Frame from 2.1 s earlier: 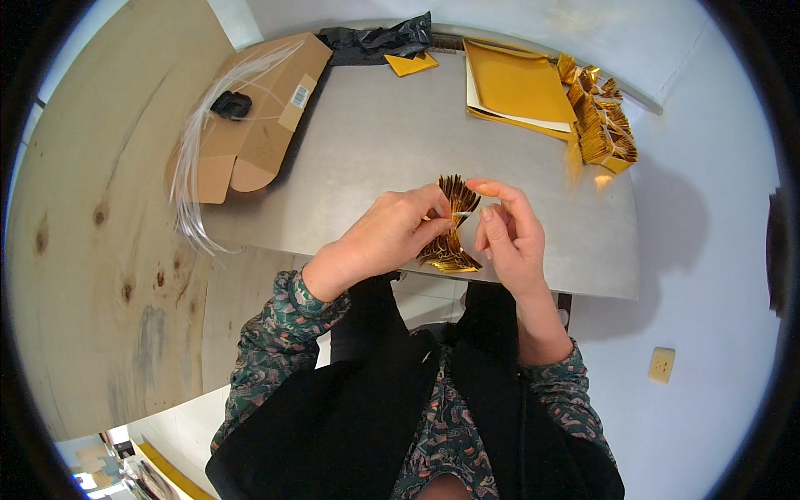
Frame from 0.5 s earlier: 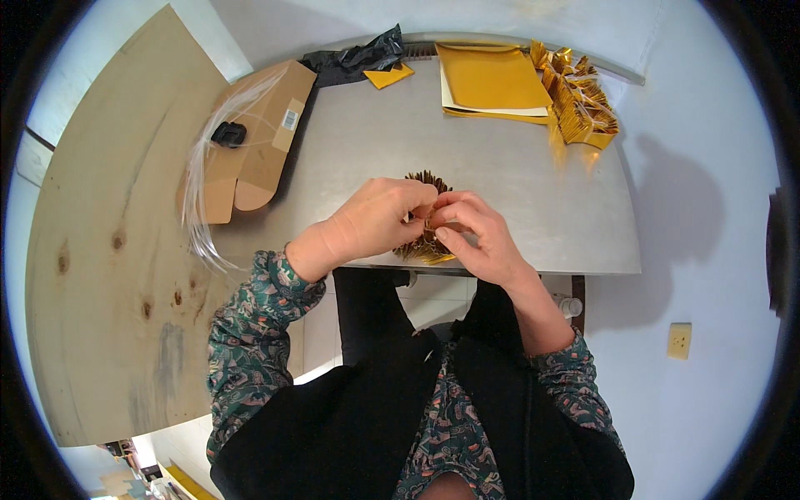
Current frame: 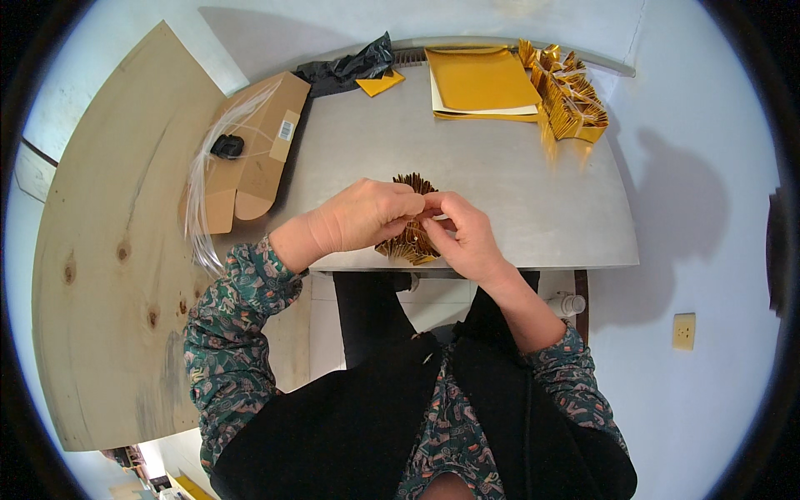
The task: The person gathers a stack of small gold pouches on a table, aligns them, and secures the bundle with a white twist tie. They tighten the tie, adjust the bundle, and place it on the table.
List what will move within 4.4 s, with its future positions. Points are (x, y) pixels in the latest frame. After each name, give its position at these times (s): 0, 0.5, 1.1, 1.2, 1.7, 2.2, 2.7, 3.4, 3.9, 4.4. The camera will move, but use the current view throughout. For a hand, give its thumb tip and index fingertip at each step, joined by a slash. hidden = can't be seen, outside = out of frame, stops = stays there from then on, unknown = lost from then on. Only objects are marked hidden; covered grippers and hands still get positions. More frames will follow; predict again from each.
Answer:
bundle of folded gold pouches: (411, 221) (405, 249) (315, 255) (265, 258) (174, 232) (241, 207) (245, 197) (239, 200) (247, 195) (249, 192)
left hand: (404, 224)/(410, 214) (404, 262)/(411, 251) (282, 269)/(292, 267) (235, 271)/(236, 268) (165, 240)/(164, 233) (232, 210)/(227, 209) (235, 203)/(230, 202) (232, 206)/(229, 201) (240, 200)/(239, 194) (243, 196)/(243, 189)
right hand: (427, 218)/(422, 202) (428, 245)/(426, 217) (340, 250)/(339, 215) (285, 254)/(287, 223) (187, 229)/(187, 220) (253, 203)/(252, 195) (255, 198)/(255, 191) (247, 200)/(246, 191) (256, 195)/(254, 190) (257, 193)/(255, 188)

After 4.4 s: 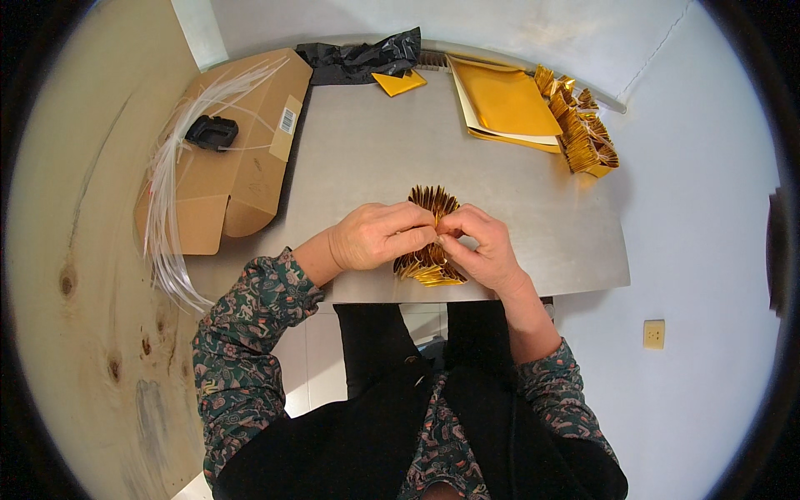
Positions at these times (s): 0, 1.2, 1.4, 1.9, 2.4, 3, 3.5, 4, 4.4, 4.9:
bundle of folded gold pouches: (432, 237) (420, 223) (420, 218) (414, 221) (415, 224) (412, 223) (422, 230) (431, 235) (434, 242) (446, 262)
white twist tie: (438, 234) (424, 219) (422, 216) (424, 218) (426, 220) (419, 218) (425, 226) (434, 234) (436, 239) (449, 259)
left hand: (419, 244)/(429, 233) (411, 225)/(414, 216) (413, 220)/(413, 211) (413, 220)/(414, 209) (418, 227)/(417, 217) (413, 212)/(411, 207) (416, 222)/(421, 216) (419, 229)/(419, 218) (415, 232)/(407, 227) (437, 255)/(431, 245)
right hand: (442, 240)/(442, 232) (431, 220)/(432, 213) (427, 221)/(431, 210) (429, 215)/(430, 209) (430, 205)/(429, 202) (420, 223)/(424, 214) (437, 221)/(435, 218) (461, 214)/(454, 222) (463, 219)/(458, 227) (482, 240)/(472, 243)

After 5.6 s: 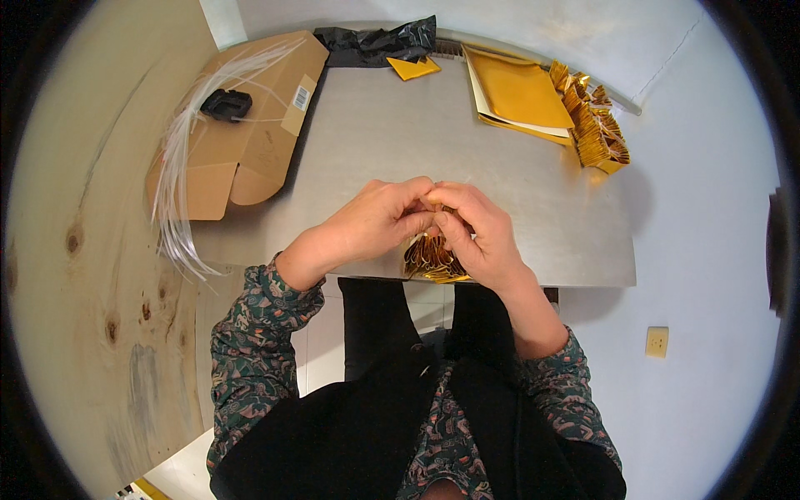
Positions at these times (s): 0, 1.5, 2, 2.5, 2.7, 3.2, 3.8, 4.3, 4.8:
bundle of folded gold pouches: (435, 235) (445, 240) (439, 233) (437, 236) (442, 235) (456, 230) (500, 198) (655, 132) (698, 85)
white twist tie: hidden (449, 237) (444, 231) (442, 229) (444, 230) (452, 227) (504, 209) (656, 132) (697, 83)
left hand: (437, 219)/(436, 208) (444, 231)/(448, 224) (436, 224)/(438, 215) (432, 230)/(431, 222) (435, 228)/(428, 223) (431, 229)/(417, 229) (485, 207)/(482, 188) (662, 162)/(623, 47) (703, 64)/(648, 18)
right hand: (438, 217)/(430, 197) (450, 230)/(445, 221) (445, 226)/(441, 219) (446, 229)/(449, 221) (457, 231)/(461, 221) (475, 232)/(479, 228) (541, 229)/(552, 200) (652, 171)/(661, 103) (726, 129)/(698, 74)

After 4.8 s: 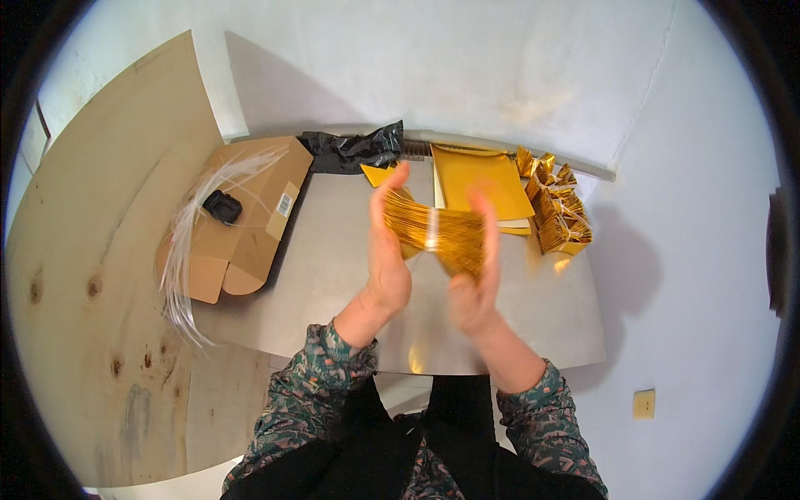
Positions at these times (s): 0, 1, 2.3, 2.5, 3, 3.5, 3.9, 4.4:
bundle of folded gold pouches: (434, 231) (428, 192) (411, 203) (433, 232) (437, 254) (440, 289) (441, 315) (440, 345)
white twist tie: (432, 230) (429, 191) (410, 203) (432, 239) (433, 251) (440, 287) (440, 313) (441, 345)
left hand: (386, 230)/(402, 171) (434, 211)/(402, 163) (420, 207)/(429, 202) (439, 241)/(438, 225) (432, 277)/(425, 235) (423, 281)/(413, 263) (438, 308)/(425, 291) (436, 331)/(418, 322)
right hand: (459, 270)/(487, 193) (478, 193)/(465, 158) (422, 242)/(442, 201) (439, 234)/(458, 192) (456, 274)/(462, 243) (464, 280)/(457, 265) (444, 312)/(458, 289) (447, 334)/(455, 328)

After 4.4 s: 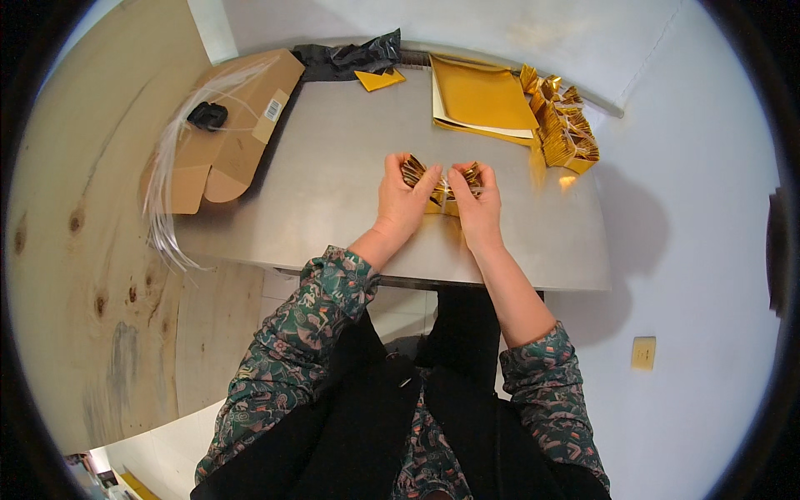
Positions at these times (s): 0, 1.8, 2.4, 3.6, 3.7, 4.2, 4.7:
bundle of folded gold pouches: (441, 190) (442, 260) (429, 301) (455, 382) (452, 378) (462, 364) (464, 336)
white twist tie: (442, 190) (441, 255) (441, 302) (472, 386) (473, 382) (476, 365) (478, 341)
left hand: (436, 168)/(412, 163) (431, 269)/(425, 240) (411, 325)/(422, 279) (437, 379)/(448, 342) (434, 376)/(446, 338) (439, 357)/(454, 322) (446, 331)/(458, 299)
right hand: (450, 170)/(460, 169) (456, 271)/(463, 253) (447, 325)/(463, 300) (504, 395)/(507, 391) (512, 393)/(514, 390) (557, 347)/(547, 343) (499, 351)/(499, 343)

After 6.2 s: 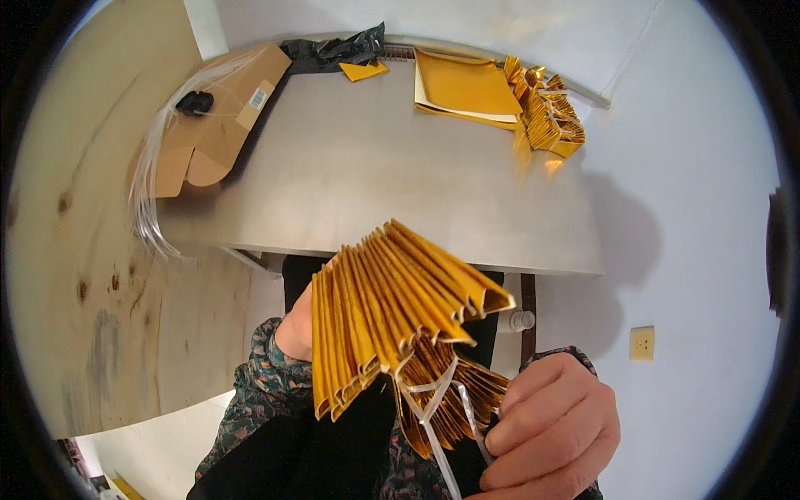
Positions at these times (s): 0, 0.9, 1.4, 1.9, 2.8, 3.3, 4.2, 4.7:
bundle of folded gold pouches: (410, 344) (428, 329) (416, 339) (457, 374) (463, 372) (465, 365) (449, 308) (396, 246)
white twist tie: (431, 389) (459, 345) (452, 351) outside (481, 450) (486, 429) (469, 328) (416, 256)
left hand: (365, 305)/(405, 294) (391, 323)/(430, 245) (369, 330)/(412, 254) (409, 302)/(461, 281) (417, 338)/(483, 296) (426, 348)/(481, 303) (417, 288)/(452, 246) (323, 244)/(402, 179)
right hand: (494, 494)/outside (475, 422)/(503, 423) (518, 352)/(507, 349) (513, 466)/(511, 467) outside (521, 469)/(508, 480) (491, 399)/(509, 393) unknown

